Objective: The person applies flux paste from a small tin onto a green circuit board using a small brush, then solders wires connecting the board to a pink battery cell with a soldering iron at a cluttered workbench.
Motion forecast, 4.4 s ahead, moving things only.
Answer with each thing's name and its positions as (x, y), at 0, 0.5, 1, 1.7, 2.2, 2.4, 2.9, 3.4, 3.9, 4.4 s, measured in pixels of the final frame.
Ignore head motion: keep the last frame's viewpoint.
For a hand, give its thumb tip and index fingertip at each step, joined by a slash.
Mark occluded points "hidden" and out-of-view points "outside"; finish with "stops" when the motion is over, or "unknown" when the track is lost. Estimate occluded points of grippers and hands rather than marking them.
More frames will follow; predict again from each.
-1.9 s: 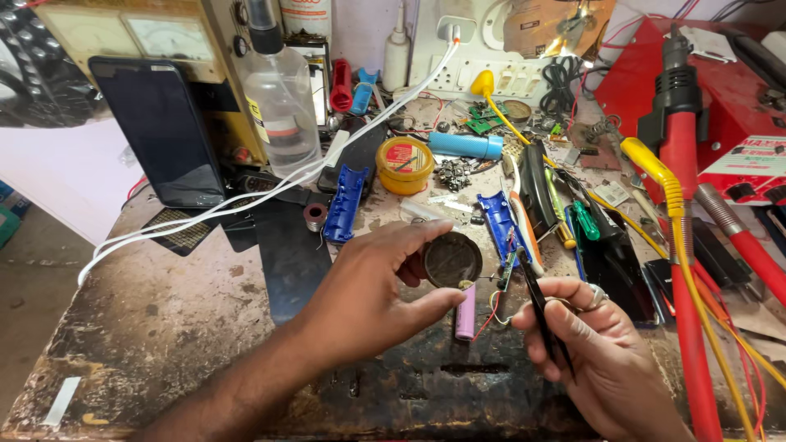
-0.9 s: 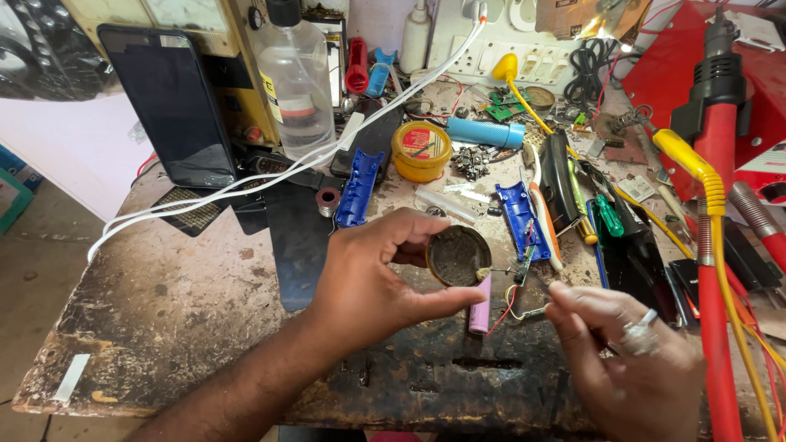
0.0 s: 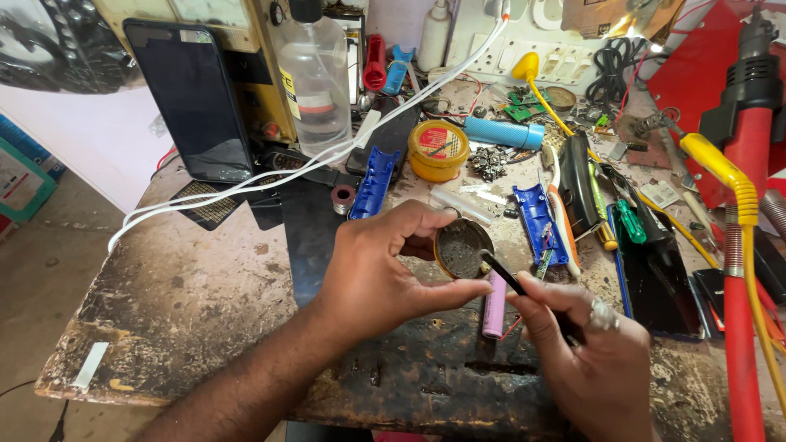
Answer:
small round flux tin: (463, 249) (463, 244) (465, 246) (442, 221) (424, 246) stops
black tweezers: (518, 287) (544, 276) (538, 277) (541, 277) (600, 286) (613, 288) (602, 283) (573, 270) stops
green circuit board wired to pink battery: (518, 285) (518, 285) (518, 285) (518, 285) (518, 285) (518, 285) (541, 251) (532, 280) stops
left hand: (479, 291)/(447, 220) (480, 286)/(443, 216) (481, 287)/(445, 216) (458, 265)/(426, 202) (443, 243)/(425, 194) (487, 257)/(469, 240) (531, 271)/(523, 242) (517, 287)/(540, 271) (514, 291)/(525, 271) (521, 285)/(539, 274)
right hand: (524, 305)/(526, 284) (553, 300)/(557, 279) (547, 301)/(549, 277) (567, 302)/(553, 278) (610, 317)/(613, 292) (614, 322)/(623, 296) (601, 314)/(613, 289) (583, 290)/(595, 277) (583, 296)/(590, 280) (575, 293)/(590, 279)

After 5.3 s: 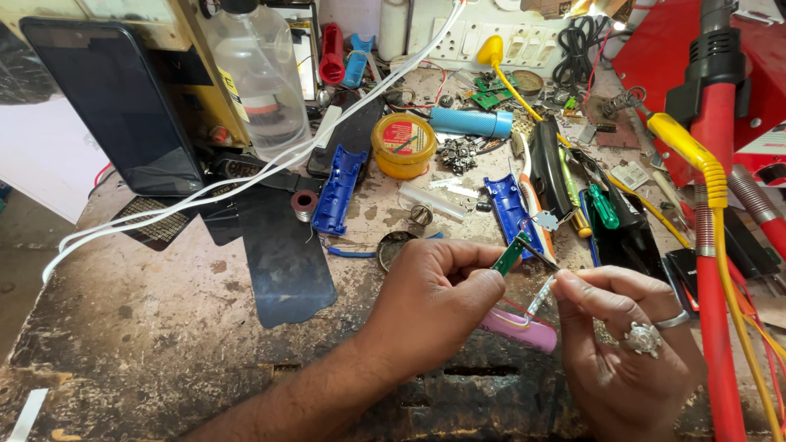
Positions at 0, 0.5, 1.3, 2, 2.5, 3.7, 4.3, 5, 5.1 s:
black tweezers: (548, 263) (562, 260) (552, 269) (549, 267) (526, 286) (561, 270) (562, 270) (552, 268) (566, 272)
green circuit board wired to pink battery: (508, 275) (508, 268) (508, 274) (508, 264) (506, 259) (507, 272) (508, 268) (502, 258) (502, 254)
left hand: (496, 278)/(519, 269) (497, 276)/(515, 263) (497, 283)/(515, 266) (493, 272)/(508, 256) (491, 270)/(501, 253) (496, 276)/(511, 261) (496, 271)/(512, 256) (493, 265)/(506, 249) (492, 264)/(505, 250)
right hand: (554, 285)/(565, 280) (581, 282)/(588, 268) (577, 292)/(568, 272) (569, 287)/(574, 272) (556, 300)/(542, 281) (550, 276)/(569, 260) (551, 275)/(568, 266) (550, 282)/(568, 270) (554, 278)/(573, 269)

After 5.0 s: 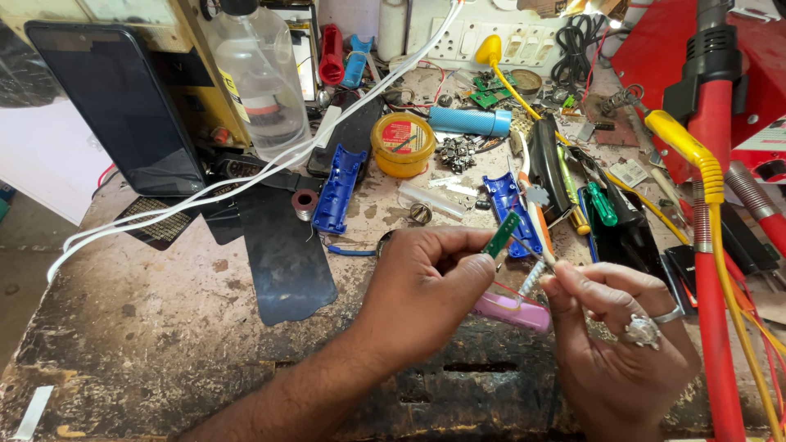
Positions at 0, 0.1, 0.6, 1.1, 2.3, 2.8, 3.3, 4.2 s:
black tweezers: (550, 265) (565, 268) (564, 266) (543, 256) (541, 257) (532, 308) stops
green circuit board wired to pink battery: (501, 255) (501, 252) (506, 259) (507, 265) (487, 239) (458, 217) (474, 288) (483, 291)
yellow soldering iron: (666, 128) (666, 128) (666, 128) (666, 128) (666, 128) (666, 128) (690, 121) (749, 128)
left hand: (492, 262)/(505, 247) (491, 261)/(505, 248) (493, 266)/(511, 253) (498, 270)/(518, 257) (473, 246)/(491, 231) (452, 223)/(475, 209) (477, 293)/(470, 286) (475, 295)/(476, 287)
right hand: (549, 279)/(566, 267) (553, 275)/(572, 266) (546, 272)/(574, 258) (546, 264)/(558, 254) (550, 281)/(558, 259) (564, 245)/(602, 206) (668, 123)/(658, 135) (737, 136)/(730, 131)

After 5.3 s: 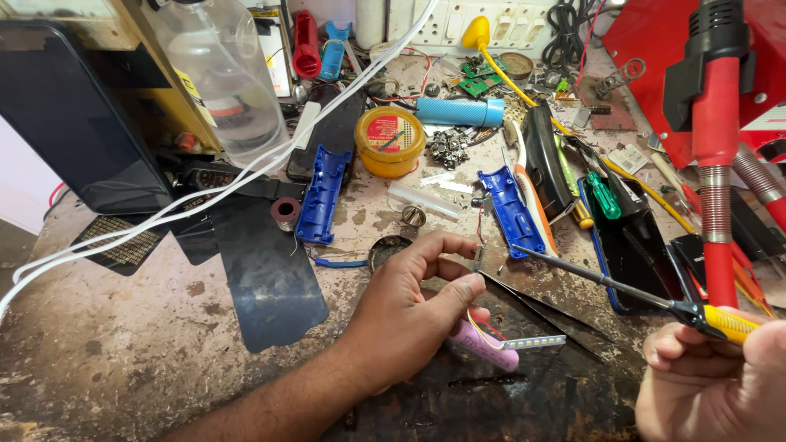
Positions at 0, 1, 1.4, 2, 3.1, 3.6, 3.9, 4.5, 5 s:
green circuit board wired to pink battery: (479, 285) (481, 270) (481, 271) (493, 272) (484, 296) stops
yellow soldering iron: (700, 317) (549, 278) (553, 282) (559, 270) hidden hidden hidden hidden hidden
left hand: (474, 285)/(479, 254) (466, 261)/(471, 258) (469, 265)/(468, 269) (478, 265)/(483, 263) (470, 258)/(485, 263) (474, 260)/(489, 263) (474, 260)/(490, 257) stops
right hand: (772, 363)/(712, 349) (484, 298)/(517, 267) (486, 302)/(524, 272) (495, 304)/(531, 265) unknown

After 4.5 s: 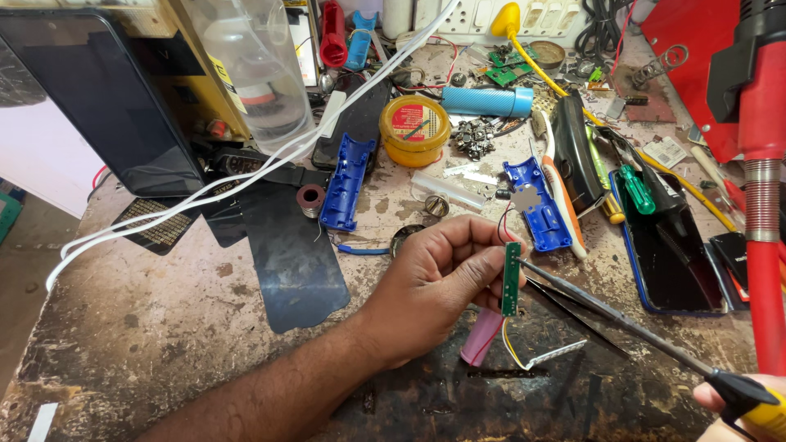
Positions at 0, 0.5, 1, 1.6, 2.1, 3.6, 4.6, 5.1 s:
yellow soldering iron: hidden hidden (725, 389) (729, 387) (730, 376) (745, 376) (749, 386) (753, 379)

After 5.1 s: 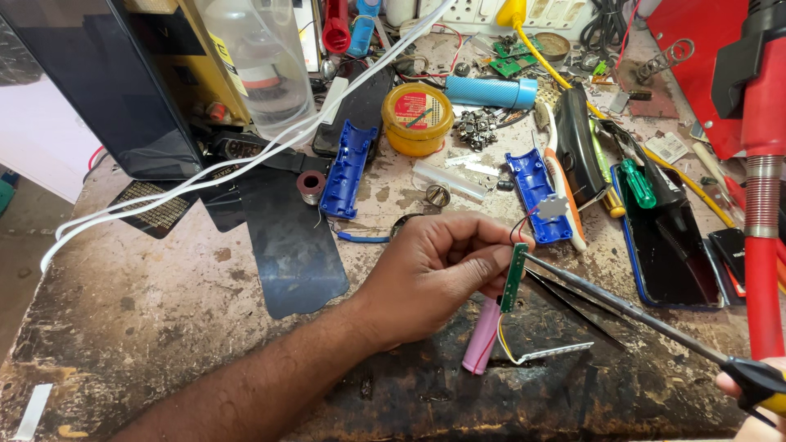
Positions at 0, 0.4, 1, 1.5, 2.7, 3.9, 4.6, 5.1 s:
green circuit board wired to pink battery: (511, 291) (503, 257) (488, 218) (486, 227) (486, 234) (470, 234) (505, 262) (509, 242)
yellow soldering iron: (743, 376) (728, 312) (689, 252) (691, 262) (689, 273) (710, 269) (764, 250) (744, 257)
left hand: (506, 255)/(524, 248) (498, 222)/(512, 213) (487, 180)/(493, 180) (486, 189)/(491, 191) (480, 197)/(491, 194) (440, 167)/(469, 163) (507, 211)/(505, 190) (525, 240)/(518, 195)
right hand: outside/(764, 346) (779, 335)/(750, 314) (729, 271)/(727, 262) (737, 281)/(723, 272) (738, 288)/(718, 277) (752, 297)/(736, 277) (772, 304)/(755, 276) outside/(767, 284)

